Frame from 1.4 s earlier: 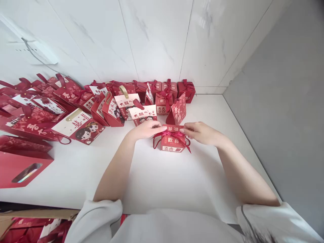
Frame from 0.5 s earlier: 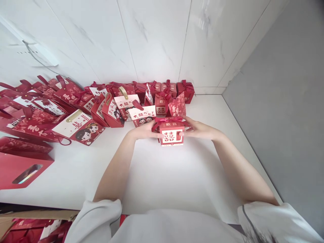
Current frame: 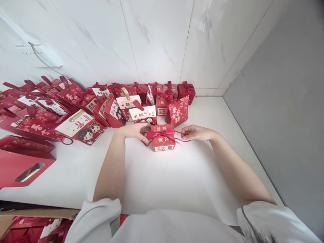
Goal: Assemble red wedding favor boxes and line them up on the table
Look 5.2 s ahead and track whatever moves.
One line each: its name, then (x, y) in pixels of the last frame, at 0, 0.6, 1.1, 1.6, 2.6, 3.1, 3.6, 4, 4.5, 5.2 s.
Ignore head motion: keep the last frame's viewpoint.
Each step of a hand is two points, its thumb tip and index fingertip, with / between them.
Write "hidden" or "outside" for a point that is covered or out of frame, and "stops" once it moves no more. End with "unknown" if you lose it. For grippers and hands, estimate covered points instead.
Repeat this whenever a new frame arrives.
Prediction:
red favor box with ribbon bow: (163, 138) (163, 125) (165, 133) (162, 134) (168, 130) (171, 132) (168, 135) (164, 136) stops
left hand: (148, 143)/(156, 129) (131, 117)/(125, 123) (135, 124)/(134, 128) (149, 143)/(151, 135) (158, 133)/(160, 130) (163, 132)/(163, 126) (162, 132)/(157, 120) (154, 132)/(161, 127) (154, 134)/(157, 128) (150, 136)/(148, 124)
right hand: (184, 139)/(184, 138) (199, 109)/(205, 113) (196, 119)/(198, 123) (175, 147)/(171, 116) (175, 128)/(172, 121) (177, 131)/(174, 123) (179, 141)/(184, 125) (177, 147)/(174, 134) (172, 147)/(178, 129) (188, 139)/(186, 133)

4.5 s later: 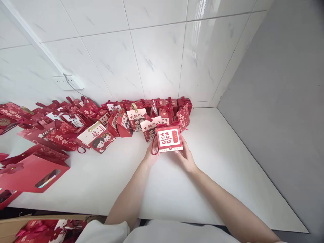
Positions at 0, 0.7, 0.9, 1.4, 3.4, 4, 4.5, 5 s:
red favor box with ribbon bow: (169, 138) (168, 140) (163, 145) (166, 156) hidden hidden hidden hidden
cream-top couple box with red loop: (151, 128) (151, 128) (151, 128) (151, 128) (151, 128) (151, 128) (153, 132) (155, 133)
left hand: (160, 138)/(163, 134) (157, 141)/(155, 131) (153, 136)/(155, 132) (175, 162)/(164, 142) unknown
right hand: (176, 149)/(181, 134) (190, 143)/(188, 138) (189, 139)/(183, 135) (187, 143)/(183, 146) (187, 149)/(188, 151) (177, 144)/(176, 144) (158, 121)/(151, 120) (161, 124)/(154, 125)

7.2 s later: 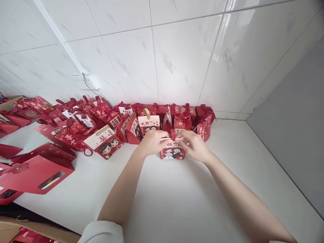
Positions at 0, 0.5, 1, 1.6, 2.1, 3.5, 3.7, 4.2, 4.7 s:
cream-top couple box with red loop: (173, 149) (178, 159) (177, 159) (176, 160) (176, 160) (184, 162) (180, 152) (178, 148) (183, 162)
left hand: (170, 140)/(168, 143) (172, 145)/(172, 150) (173, 148)/(171, 150) (173, 148)/(169, 151) (176, 150)/(172, 151) (178, 144)/(175, 144) (172, 142)/(171, 141) (132, 125)/(125, 123) (134, 129)/(130, 126)
right hand: (178, 140)/(177, 142) (185, 145)/(182, 149) (184, 150)/(181, 151) (184, 150)/(186, 151) (184, 151)/(185, 151) (184, 141)/(186, 144) (182, 141)/(184, 143) (189, 147)/(190, 149) (193, 157)/(192, 158)

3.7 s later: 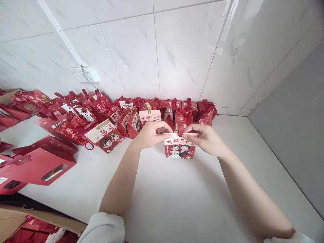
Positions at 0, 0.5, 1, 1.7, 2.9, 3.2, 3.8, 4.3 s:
cream-top couple box with red loop: (180, 146) (179, 143) (183, 156) (175, 151) (174, 149) (175, 150) (184, 155) (183, 154)
red-top couple box with gold loop: (135, 124) (135, 124) (135, 126) (134, 126) (137, 134) (127, 130) (126, 136) (131, 136)
left hand: (173, 136)/(172, 135) (132, 119)/(125, 117) (134, 123)/(131, 120) (133, 121)/(129, 122) (129, 108)/(130, 114) (117, 108)/(118, 110) (119, 124)/(122, 122) (131, 122)/(130, 124)
right hand: (184, 135)/(185, 137) (189, 141)/(191, 143) (193, 151)/(193, 152) (182, 148)/(183, 146) (180, 147)/(178, 144) (183, 149)/(182, 146) (191, 150)/(190, 149) (191, 149)/(190, 149)

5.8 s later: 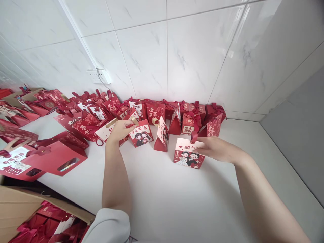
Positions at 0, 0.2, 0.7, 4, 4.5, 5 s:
red-top couple box with gold loop: (141, 134) (142, 132) (143, 131) (215, 168) (193, 159) (193, 161)
left hand: (136, 126)/(135, 129) (137, 125)/(135, 129) (138, 125)/(139, 125) (199, 150)/(196, 138) (188, 137)/(186, 144) (187, 136)/(186, 141)

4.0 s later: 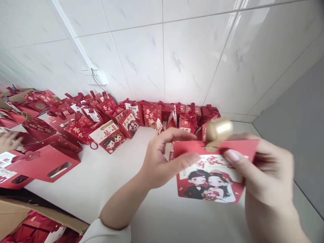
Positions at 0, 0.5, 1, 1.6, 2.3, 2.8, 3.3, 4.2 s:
cream-top couple box with red loop: (172, 156) (172, 156) (172, 156) (172, 156) (172, 156) (187, 153) (189, 155) (189, 155)
red-top couple box with gold loop: (212, 172) (190, 163) (190, 164) (140, 127) (121, 143) stops
left hand: (196, 154)/(192, 141) (185, 140)/(182, 147) (184, 139)/(183, 144) (126, 117)/(124, 120) (119, 126)/(114, 127) (152, 125)/(152, 119) (183, 141)/(182, 145) (185, 143)/(183, 145)

